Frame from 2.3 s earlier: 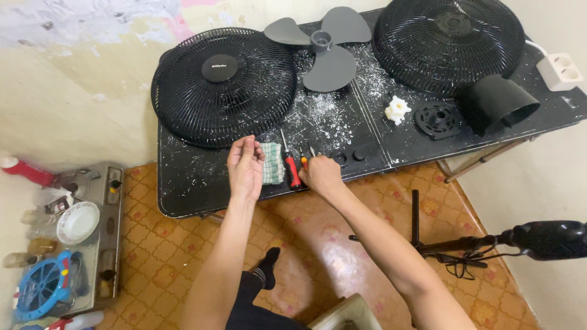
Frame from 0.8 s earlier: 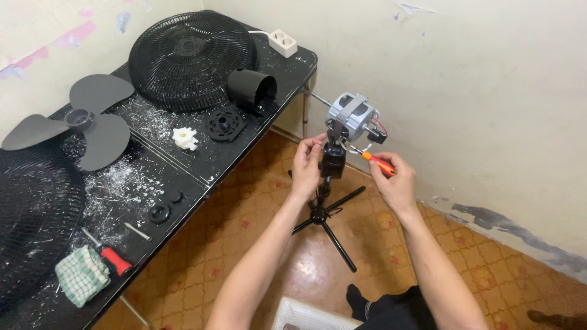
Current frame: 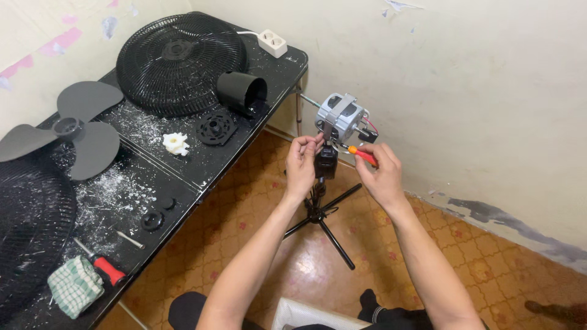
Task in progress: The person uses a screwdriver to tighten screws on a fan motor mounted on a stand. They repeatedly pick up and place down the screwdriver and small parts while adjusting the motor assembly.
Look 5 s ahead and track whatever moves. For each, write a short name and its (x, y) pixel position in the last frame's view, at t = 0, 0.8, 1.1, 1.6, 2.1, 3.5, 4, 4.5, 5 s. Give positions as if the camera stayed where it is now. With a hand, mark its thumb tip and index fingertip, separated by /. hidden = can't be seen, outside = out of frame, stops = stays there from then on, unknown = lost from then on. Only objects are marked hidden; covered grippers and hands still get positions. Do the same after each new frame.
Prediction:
red and orange screwdriver: (360, 154) (361, 152) (363, 152) (363, 155) (359, 154) (356, 153) (366, 155) (368, 154) (373, 153)
silver fan motor: (340, 116) (340, 121) (340, 117) (344, 122) (347, 123) stops
left hand: (312, 143)/(315, 141) (320, 150)/(321, 148) (323, 148)/(325, 145) (322, 148)/(325, 143) (319, 139)/(323, 136) (346, 148)/(328, 132) (342, 145)/(332, 135) stops
right hand: (358, 157)/(362, 150) (362, 156)/(366, 148) (366, 157)/(369, 148) (364, 159)/(366, 152) (359, 158)/(361, 149) (360, 161)/(355, 146) (365, 160)/(366, 148) (370, 162)/(373, 152) (374, 159)/(380, 149)

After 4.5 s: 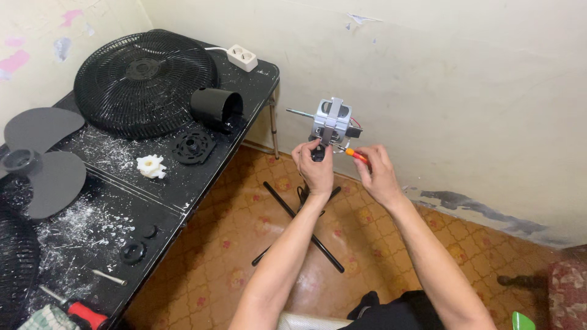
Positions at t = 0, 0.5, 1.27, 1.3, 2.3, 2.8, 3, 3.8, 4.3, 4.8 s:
red and orange screwdriver: (355, 155) (359, 153) (358, 152) (359, 152) (358, 147) (358, 151) (379, 148) (363, 110) (362, 145) (357, 146)
right hand: (358, 162)/(359, 152) (361, 159)/(365, 149) (360, 160)/(364, 150) (360, 161)/(365, 150) (363, 151)/(359, 141) (366, 156)/(359, 147) (367, 150)/(376, 145) (358, 115)/(363, 112) (364, 150)/(367, 143) (359, 151)/(364, 143)

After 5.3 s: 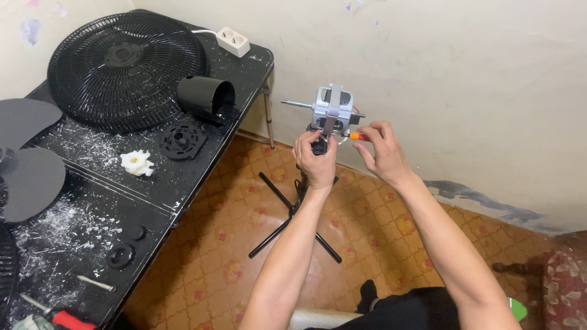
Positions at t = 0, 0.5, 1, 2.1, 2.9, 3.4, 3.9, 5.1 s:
red and orange screwdriver: (358, 137) (360, 139) (360, 141) (357, 138) (362, 139) (365, 142) (368, 137) (369, 134)
left hand: (332, 138)/(318, 134) (331, 140)/(319, 134) (339, 142)/(327, 134) (322, 133)/(322, 128) (321, 132)/(318, 129) (323, 132)/(313, 127) (324, 133)/(315, 128) (337, 141)/(326, 130)
right hand: (359, 146)/(362, 132) (360, 148)/(362, 137) (358, 146)/(355, 134) (358, 142)/(357, 132) (363, 144)/(367, 135) (366, 146)/(370, 137) (375, 140)/(371, 135) (387, 133)/(383, 132)

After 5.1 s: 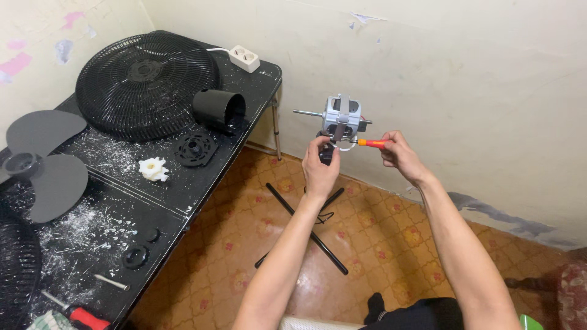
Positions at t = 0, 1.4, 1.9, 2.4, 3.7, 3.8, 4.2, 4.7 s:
red and orange screwdriver: (369, 143) (357, 147) (356, 148) (349, 142) (349, 158) (353, 158) (361, 154) (360, 152)
silver fan motor: (341, 118) (331, 120) (328, 116) (322, 119) (330, 121) (331, 119) (336, 117) (336, 118)
left hand: (336, 149)/(325, 138) (326, 154)/(321, 144) (324, 158)/(323, 145) (321, 158)/(312, 142) (323, 145)/(308, 142) (325, 144)/(311, 142) (332, 143)/(318, 143) (332, 144)/(319, 144)
right hand: (385, 141)/(382, 141) (364, 154)/(362, 140) (360, 157)/(362, 147) (356, 148)/(353, 136) (360, 163)/(363, 154) (362, 167)/(366, 155) (373, 163)/(377, 153) (374, 160)/(374, 159)

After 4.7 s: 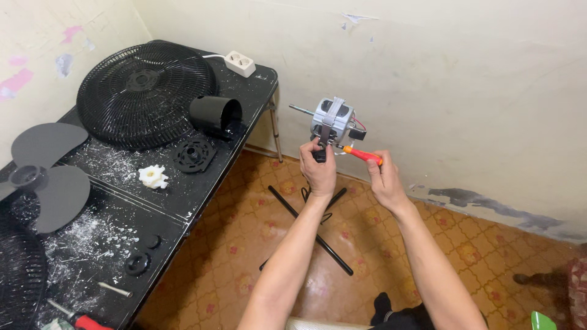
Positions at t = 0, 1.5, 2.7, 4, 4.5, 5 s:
red and orange screwdriver: (358, 153) (356, 154) (353, 155) (346, 160) (346, 160) (340, 164)
left hand: (329, 146)/(316, 147) (328, 150)/(316, 150) (325, 150)/(314, 144) (324, 155)/(312, 151) (324, 151)/(311, 147) (309, 140)/(308, 155)
right hand: (371, 160)/(372, 159) (366, 157)/(368, 152) (352, 163)/(356, 152) (345, 167)/(351, 164) (346, 167)/(354, 156) (340, 171)/(347, 169)

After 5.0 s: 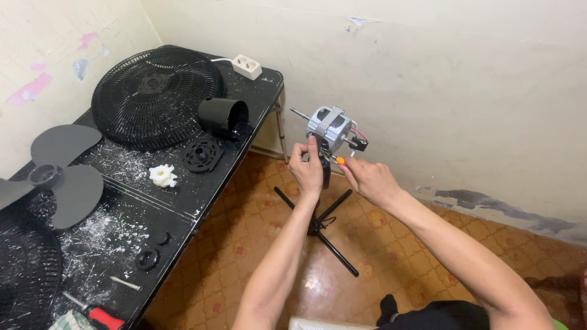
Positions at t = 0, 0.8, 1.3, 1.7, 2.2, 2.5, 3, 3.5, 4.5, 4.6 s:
red and orange screwdriver: (342, 161) (347, 159) (359, 146) (356, 146) (356, 147) (355, 147) (351, 149) (349, 151) (347, 152) (345, 155)
left hand: (312, 138)/(311, 153) (306, 115)/(312, 118) (321, 124)/(315, 110) (317, 125)/(317, 112) (316, 124)/(317, 112) (316, 125)/(318, 112) (315, 124)/(316, 111) (313, 121)/(320, 112) (315, 124)/(314, 114) (314, 125)/(315, 115)
right hand: (342, 168)/(350, 166) (348, 165)/(352, 159) (361, 150)/(360, 142) (356, 152)/(355, 143) (356, 153)/(354, 143) (355, 153)/(354, 143) (352, 154)/(354, 148) (350, 155)/(352, 148) (344, 154)/(358, 150) (342, 157)/(359, 153)

